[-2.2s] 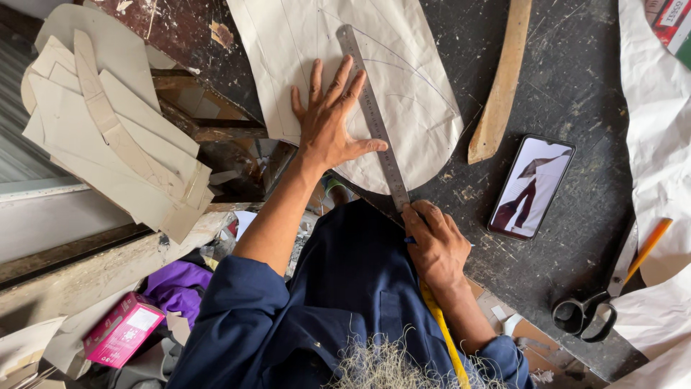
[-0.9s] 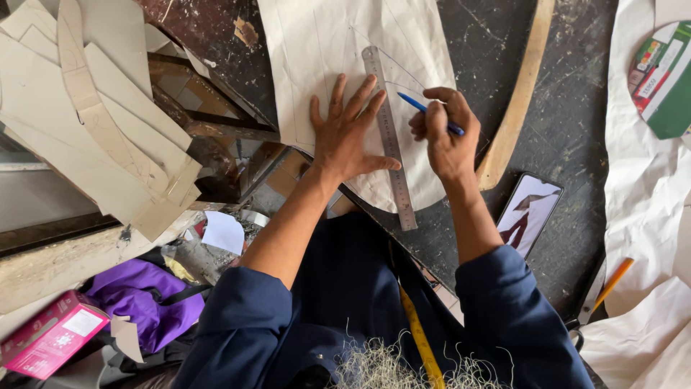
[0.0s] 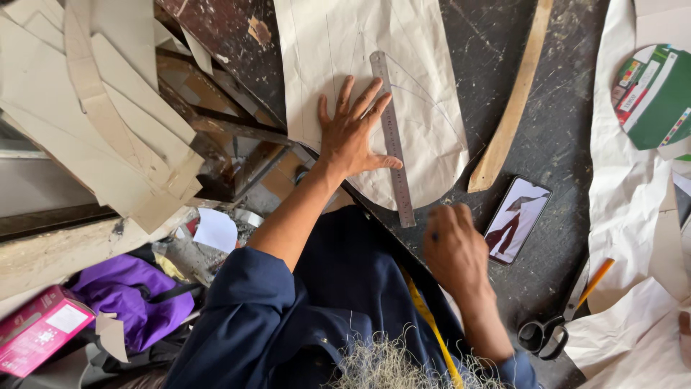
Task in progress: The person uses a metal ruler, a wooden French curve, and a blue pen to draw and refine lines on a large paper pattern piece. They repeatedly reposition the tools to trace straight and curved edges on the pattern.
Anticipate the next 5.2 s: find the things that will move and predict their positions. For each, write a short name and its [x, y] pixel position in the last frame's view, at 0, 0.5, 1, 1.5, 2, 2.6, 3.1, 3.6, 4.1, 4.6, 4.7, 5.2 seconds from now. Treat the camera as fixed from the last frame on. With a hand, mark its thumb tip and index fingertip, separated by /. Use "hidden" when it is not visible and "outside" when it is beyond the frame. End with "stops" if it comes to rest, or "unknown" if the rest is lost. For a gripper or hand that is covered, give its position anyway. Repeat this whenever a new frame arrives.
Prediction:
metal ruler: [393, 138] [485, 113] [577, 15] stops
wooden French curve: [530, 63] [530, 63] [536, 47] [347, 43] [265, 179] [314, 196] [315, 207] [316, 199] [313, 206] [312, 209] [312, 208] [283, 193]
blue pen: [434, 234] [448, 202] [463, 166] [480, 126] [437, 85] [431, 100] [428, 95] [470, 49] [388, 101] [377, 97] [389, 81] [491, 77]
left hand: [399, 173]/[386, 98] [326, 131]/[324, 112] [310, 169]/[317, 164] [303, 116]/[303, 90] [313, 198]/[306, 168] [340, 203]/[330, 177] [343, 202]/[332, 177] [342, 202]/[332, 176] [342, 201]/[332, 177] [343, 200]/[332, 176] [342, 199]/[331, 175] [296, 194]/[278, 171]
right hand: [422, 221]/[432, 219] [471, 186]/[472, 193] [493, 130]/[525, 126] [468, 123]/[465, 102] [405, 100]/[406, 63] [404, 99]/[406, 87] [406, 98]/[409, 86] [504, 21]/[471, 49] [380, 101]/[379, 105] [368, 95]/[370, 100] [382, 79]/[382, 85] [484, 79]/[479, 69]

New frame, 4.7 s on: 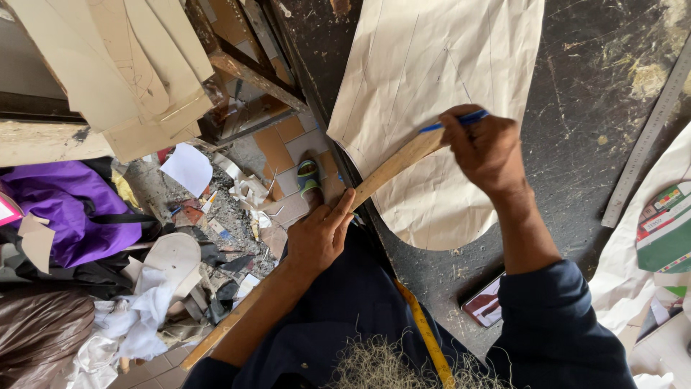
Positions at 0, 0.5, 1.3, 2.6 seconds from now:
wooden French curve: [327, 225] [299, 197] [594, 138] [555, 228]
blue pen: [453, 121] [562, 168] [630, 210] [438, 164]
left hand: [353, 216]/[353, 189] [311, 197]/[301, 167] [430, 75]/[455, 54] [437, 86]/[469, 69]
right hand: [448, 116]/[444, 120] [553, 168]/[552, 155] [564, 215]/[613, 206] [437, 157]/[434, 152]

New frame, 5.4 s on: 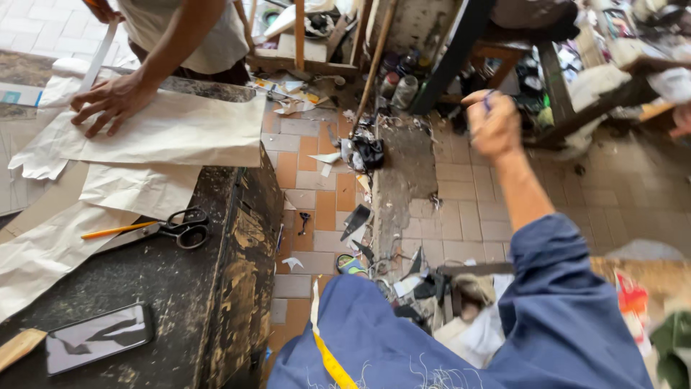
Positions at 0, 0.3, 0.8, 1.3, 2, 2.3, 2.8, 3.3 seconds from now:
blue pen: [488, 103] outside [506, 5] [427, 95] [394, 143] [376, 131] [360, 140] [389, 123]
blue-grey fabric strip: hidden hidden [436, 64] [352, 164] [352, 164] [350, 162] [345, 170] [385, 179]
right hand: [473, 105]/[470, 102] outside outside [416, 98]/[417, 101] [389, 140]/[385, 139] [373, 129]/[368, 123] [350, 138]/[350, 139] [396, 133]/[393, 126]

